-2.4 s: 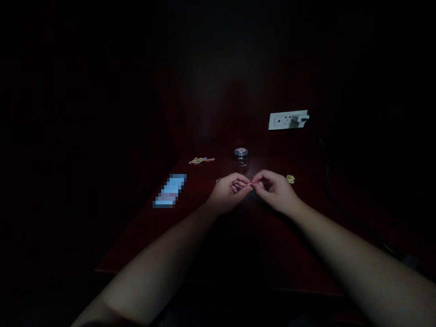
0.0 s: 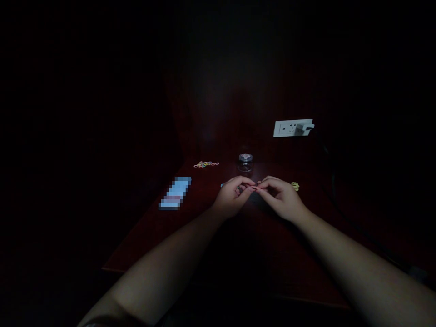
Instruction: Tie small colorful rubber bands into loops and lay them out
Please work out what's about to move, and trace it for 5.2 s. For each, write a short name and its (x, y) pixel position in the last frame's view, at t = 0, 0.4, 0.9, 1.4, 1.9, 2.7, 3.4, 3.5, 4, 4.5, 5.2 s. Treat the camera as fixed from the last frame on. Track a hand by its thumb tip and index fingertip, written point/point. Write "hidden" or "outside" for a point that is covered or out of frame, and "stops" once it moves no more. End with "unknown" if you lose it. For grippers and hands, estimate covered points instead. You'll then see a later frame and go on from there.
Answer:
left hand: (253, 188)/(255, 185) (253, 188)/(254, 185) (254, 189)/(254, 185) (255, 193)/(256, 187) (255, 191)/(254, 189) (256, 192)/(252, 192) (256, 189)/(252, 189) (255, 189)/(252, 190) (260, 196)/(257, 193) (255, 191)/(253, 189) (255, 191)/(251, 190)

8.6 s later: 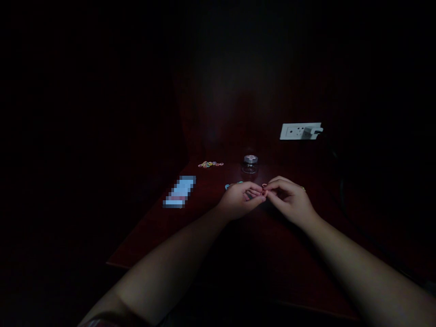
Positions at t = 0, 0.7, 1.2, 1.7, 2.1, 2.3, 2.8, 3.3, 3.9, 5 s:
left hand: (266, 199)/(264, 192) (261, 194)/(263, 191) (263, 195)/(263, 191) (261, 193)/(261, 192) stops
right hand: (267, 192)/(264, 192) (267, 193)/(265, 193) (267, 192)/(266, 194) (267, 191)/(265, 193) (271, 184)/(271, 185) (270, 184)/(270, 187) (262, 194)/(262, 196) (261, 195)/(262, 200) (263, 194)/(261, 196) (263, 195)/(263, 188)

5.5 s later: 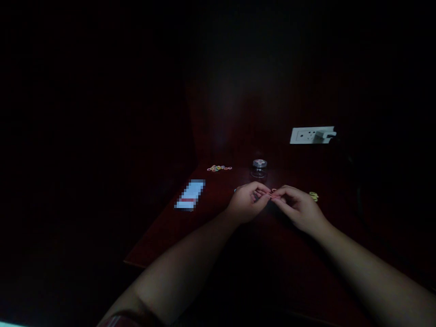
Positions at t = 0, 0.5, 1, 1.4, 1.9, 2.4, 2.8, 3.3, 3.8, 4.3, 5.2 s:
left hand: (269, 196)/(271, 192) (270, 197)/(272, 194) (273, 198)/(273, 197) (269, 194)/(269, 202) (267, 192)/(267, 206) (270, 195)/(272, 196) (273, 198)/(273, 197) (270, 194)/(273, 197) (270, 195)/(271, 194) stops
right hand: (273, 199)/(272, 200) (274, 199)/(273, 200) (277, 197)/(274, 197) (275, 197)/(273, 199) (273, 199)/(272, 200) (276, 196)/(274, 199) (278, 193)/(280, 205) (277, 195)/(275, 199) (277, 196)/(275, 196) stops

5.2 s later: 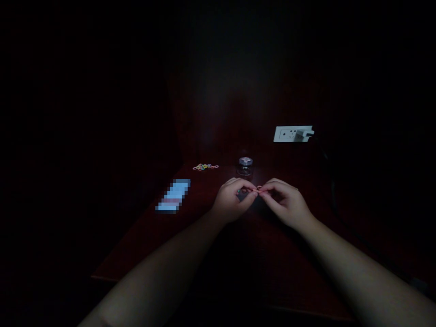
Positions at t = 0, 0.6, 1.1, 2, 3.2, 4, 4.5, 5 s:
pink-orange rubber band: (258, 192) (258, 192) (258, 193) (258, 196) (257, 209) (259, 200) stops
left hand: (256, 193)/(256, 191) (255, 193)/(256, 189) (254, 193)/(254, 193) (255, 195)/(255, 193) (256, 208)/(256, 209) (255, 203)/(254, 203) stops
right hand: (261, 194)/(259, 193) (261, 194)/(259, 194) (262, 194)/(259, 194) (260, 197)/(260, 199) (255, 212)/(261, 214) (263, 198)/(269, 205) (258, 201)/(261, 206) (259, 198)/(261, 204)

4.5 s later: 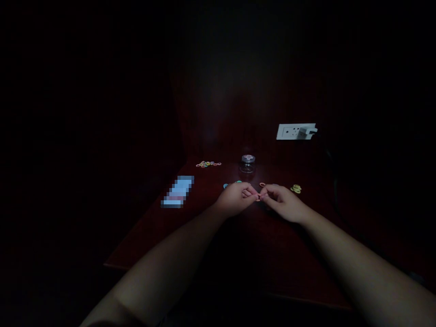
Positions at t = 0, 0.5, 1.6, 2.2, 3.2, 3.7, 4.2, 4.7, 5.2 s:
right hand: (260, 197)/(263, 202) (261, 194)/(263, 199) (261, 197)/(264, 201) (263, 193)/(266, 197) (263, 194)/(263, 197) (261, 193)/(263, 196) (258, 197)/(259, 199) (260, 193)/(260, 194) (263, 189)/(265, 193)

